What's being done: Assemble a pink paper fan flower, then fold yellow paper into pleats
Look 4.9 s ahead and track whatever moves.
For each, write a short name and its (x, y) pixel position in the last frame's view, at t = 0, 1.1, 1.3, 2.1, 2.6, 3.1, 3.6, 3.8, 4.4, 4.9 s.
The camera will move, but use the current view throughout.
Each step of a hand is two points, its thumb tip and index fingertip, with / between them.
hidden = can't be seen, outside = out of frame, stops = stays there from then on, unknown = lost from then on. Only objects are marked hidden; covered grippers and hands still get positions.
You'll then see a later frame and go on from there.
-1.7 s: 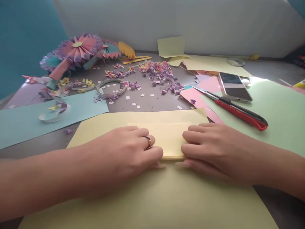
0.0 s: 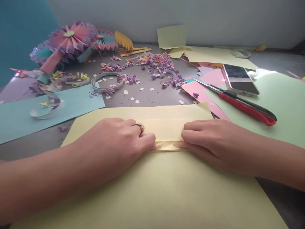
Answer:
small pleated yellow paper: (164, 136) (161, 137) (161, 137) (175, 118) (162, 108) (160, 115) (171, 141) (169, 140) stops
left hand: (137, 139)/(137, 151) (163, 196)/(191, 179) (163, 195)/(191, 177) unknown
right hand: (182, 143)/(199, 152) (186, 138)/(199, 143) (190, 136)/(201, 140) (187, 133)/(203, 143) (175, 148)/(188, 157) (186, 169)/(157, 167) (186, 150)/(196, 161) (185, 149)/(200, 158) (179, 138)/(199, 148) (181, 138)/(196, 148)

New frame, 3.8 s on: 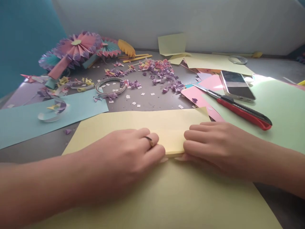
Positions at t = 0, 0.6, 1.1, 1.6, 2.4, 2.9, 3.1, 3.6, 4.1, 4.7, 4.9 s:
small pleated yellow paper: (169, 143) (167, 142) (168, 142) (168, 143) (165, 143) (165, 143) (165, 143) (167, 143) (169, 115) (159, 85) (184, 140)
left hand: (148, 149)/(146, 164) (147, 141)/(137, 151) (144, 142)/(139, 153) (138, 144)/(141, 154) (162, 204)/(188, 171) (156, 194)/(193, 176) (153, 194)/(192, 175) (161, 228)/(194, 179) (171, 143)/(173, 154) (128, 126)/(118, 124) (130, 130)/(125, 142)
right hand: (184, 152)/(198, 161) (179, 142)/(198, 151) (180, 141)/(195, 151) (182, 142)/(196, 153) (181, 143)/(192, 152) (191, 138)/(201, 144) (192, 139)/(202, 145) (187, 150)/(200, 144) (188, 131)/(201, 146) unknown

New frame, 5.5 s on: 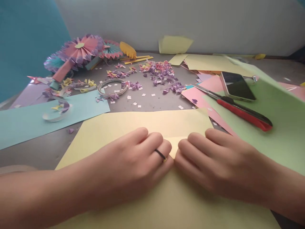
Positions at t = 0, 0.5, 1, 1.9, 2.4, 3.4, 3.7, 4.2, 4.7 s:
small pleated yellow paper: (173, 146) (167, 144) (166, 142) (166, 143) (166, 143) (164, 143) (163, 143) (165, 143) (173, 120)
left hand: (159, 157)/(152, 164) (152, 141)/(135, 152) (153, 138)/(134, 147) (149, 140)/(133, 149) (140, 137)/(134, 146) (162, 202)/(192, 177) (161, 199)/(192, 178) (161, 196)/(192, 178) outside/(206, 219)
right hand: (185, 153)/(191, 162) (181, 143)/(202, 150) (177, 139)/(201, 144) (178, 140)/(199, 147) (178, 140)/(197, 149) (179, 142)/(193, 150) (190, 139)/(202, 145) (196, 127)/(211, 134) (188, 132)/(185, 119)

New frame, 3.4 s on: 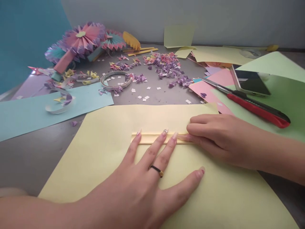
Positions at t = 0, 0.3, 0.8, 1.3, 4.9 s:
small pleated yellow paper: (170, 138) (169, 138) (171, 138) (181, 114) (225, 68)
left hand: (168, 197)/(201, 173) (167, 194)/(201, 174) (168, 191)/(202, 174) outside/(217, 217) (180, 159)/(190, 132)
right hand: (186, 137)/(201, 146) (198, 134)/(211, 141) (207, 121)/(223, 129) (197, 126)/(194, 113) (232, 76)/(231, 69)

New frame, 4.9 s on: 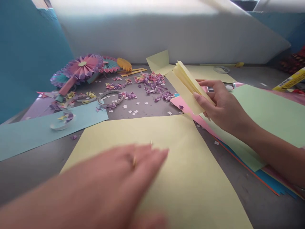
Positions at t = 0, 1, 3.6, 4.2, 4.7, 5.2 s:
small pleated yellow paper: (190, 89) (194, 86) (204, 79) (206, 78) (203, 78) (201, 80)
large yellow paper sheet: (148, 172) (140, 172) (140, 168) (125, 136) (128, 131) (127, 127)
left hand: (151, 157)/(163, 138) (173, 126)/(168, 133) (211, 225)/(239, 221) (158, 120)/(158, 109) (155, 116)/(156, 103) (149, 108)/(147, 100)
right hand: (193, 95)/(196, 89) (198, 92)/(199, 88) (208, 86)/(210, 80) (211, 83)/(213, 78) (209, 84)/(211, 79) (206, 84)/(204, 82)

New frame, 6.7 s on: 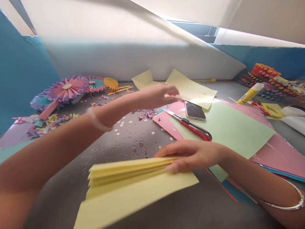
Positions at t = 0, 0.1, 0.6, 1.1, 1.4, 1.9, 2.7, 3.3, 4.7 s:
small pleated yellow paper: (136, 184) (140, 164) (132, 160) (138, 151) (136, 157) (133, 141) (104, 176) (134, 159) (145, 150)
left hand: (181, 100)/(178, 97) (166, 106)/(164, 119) (136, 158)/(139, 153) (130, 156)/(134, 162) (133, 163)/(118, 177) (112, 142)/(103, 151) (132, 165)/(133, 179) (130, 161)/(114, 170) (143, 147)/(136, 148)
right hand: (167, 174)/(151, 170) (160, 162)/(149, 157) (150, 148)/(142, 151) (146, 157)/(140, 150) (143, 156)/(150, 167) (153, 144)/(146, 141) (134, 158)/(133, 144) (138, 153)/(147, 160) (152, 155)/(166, 154)

